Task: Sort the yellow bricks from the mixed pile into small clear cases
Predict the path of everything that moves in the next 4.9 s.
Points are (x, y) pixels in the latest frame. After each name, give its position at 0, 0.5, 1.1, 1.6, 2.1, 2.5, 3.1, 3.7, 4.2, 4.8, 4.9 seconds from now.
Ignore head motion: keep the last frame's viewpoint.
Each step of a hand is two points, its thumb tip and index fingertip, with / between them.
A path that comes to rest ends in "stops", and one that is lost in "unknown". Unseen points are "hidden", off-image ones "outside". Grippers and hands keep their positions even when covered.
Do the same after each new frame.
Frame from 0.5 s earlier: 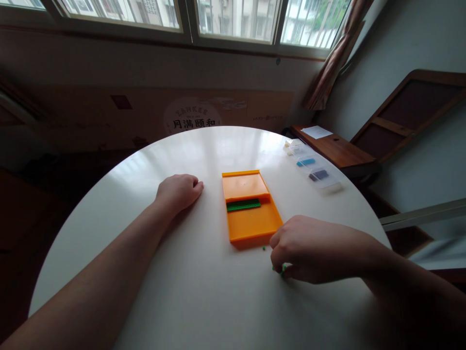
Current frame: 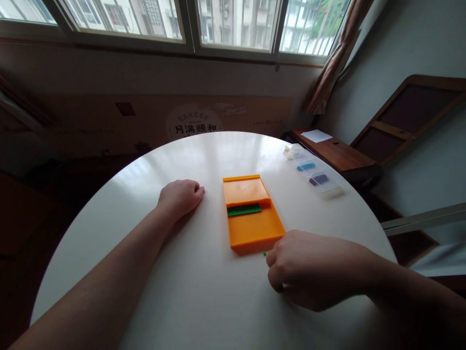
small green brick: (275, 245) (267, 217) (264, 213) (266, 213) (261, 208) (261, 207) (261, 206) (261, 206) hidden hidden hidden
right hand: (296, 287)/(299, 293) (278, 220)/(272, 224) (273, 214)/(266, 217) (274, 214)/(266, 217) (270, 208)/(262, 209) (268, 208)/(262, 210) (268, 208)/(261, 209) (269, 208)/(261, 209) (269, 206)/(263, 207) (275, 250)/(282, 261) (274, 249)/(281, 260)

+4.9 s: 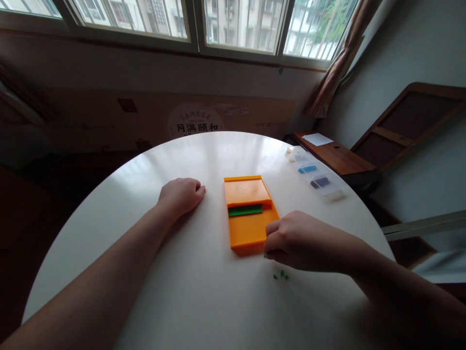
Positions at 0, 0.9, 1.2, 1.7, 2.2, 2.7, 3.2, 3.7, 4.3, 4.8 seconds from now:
small green brick: (265, 256) (267, 256) (269, 241) (272, 219) (265, 207) stops
right hand: (275, 251)/(281, 262) (275, 251)/(281, 263) (272, 254)/(279, 264) (277, 222)/(275, 228) (269, 209)/(266, 213) (269, 209)/(265, 212) (268, 206)/(265, 208) (267, 206)/(266, 209) stops

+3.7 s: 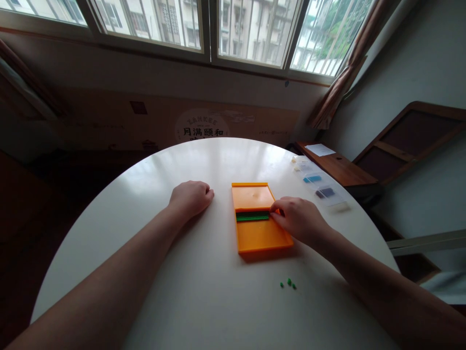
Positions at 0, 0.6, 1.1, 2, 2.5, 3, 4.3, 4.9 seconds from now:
small green brick: (290, 282) (290, 282) (290, 282) (290, 282) (290, 281) (280, 252) (269, 215) (271, 216)
right hand: (274, 213)/(273, 215) (273, 212)/(276, 213) (274, 214)/(275, 215) (282, 220)/(276, 224) (304, 273)/(306, 289) (291, 250)/(289, 259) (281, 215)/(269, 217) (282, 215)/(271, 219)

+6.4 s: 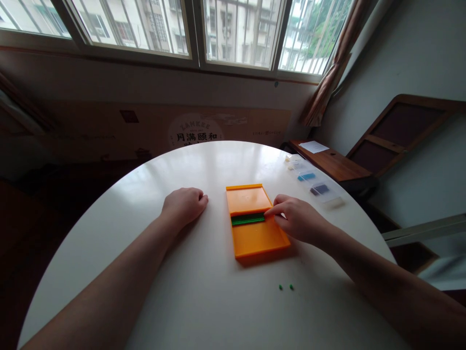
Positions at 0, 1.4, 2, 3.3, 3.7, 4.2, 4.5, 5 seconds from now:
small green brick: (281, 288) (281, 288) (280, 285) (268, 223) (267, 221) stops
right hand: (275, 217)/(264, 220) (280, 222)/(270, 225) (292, 278)/(299, 292) (278, 218)/(270, 220) (274, 222)/(267, 226) stops

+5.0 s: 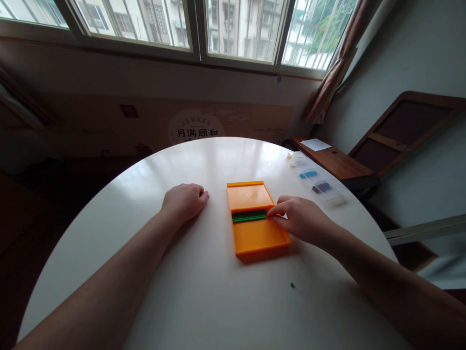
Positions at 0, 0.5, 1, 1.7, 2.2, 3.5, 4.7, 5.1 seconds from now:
small green brick: (292, 285) (292, 285) (292, 285) (292, 285) (293, 284) (267, 229) (269, 214) (270, 215)
right hand: (275, 217)/(268, 221) (274, 216)/(268, 220) (275, 216)/(269, 220) (285, 236)/(278, 243) (306, 273)/(309, 291) (276, 230)/(268, 236) (276, 214)/(270, 217) (275, 215)/(271, 218)

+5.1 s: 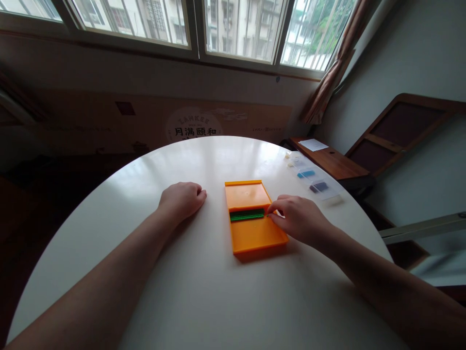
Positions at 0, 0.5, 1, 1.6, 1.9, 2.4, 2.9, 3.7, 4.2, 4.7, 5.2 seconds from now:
orange plastic hinged case: (253, 218) (253, 218) (253, 218) (253, 218) (253, 218) (253, 218) (253, 218) (253, 218) (254, 216) (260, 227) (263, 226)
left hand: (205, 193)/(198, 201) (204, 193)/(198, 201) (205, 193)/(198, 201) (204, 193)/(198, 201) (205, 192)/(198, 201) (205, 192)/(198, 202) (204, 193)/(198, 201) (223, 195)/(216, 206) (228, 199)/(227, 202) (244, 212)/(243, 210) (255, 251)/(264, 219)
right hand: (272, 215)/(268, 217) (272, 213)/(268, 215) (271, 214)/(267, 217) (271, 215)/(267, 218) (271, 215)/(267, 218) (271, 215)/(266, 219) (271, 212)/(267, 215) (269, 196)/(266, 182) (271, 196)/(270, 174) (278, 208)/(273, 205) (281, 217)/(275, 215)

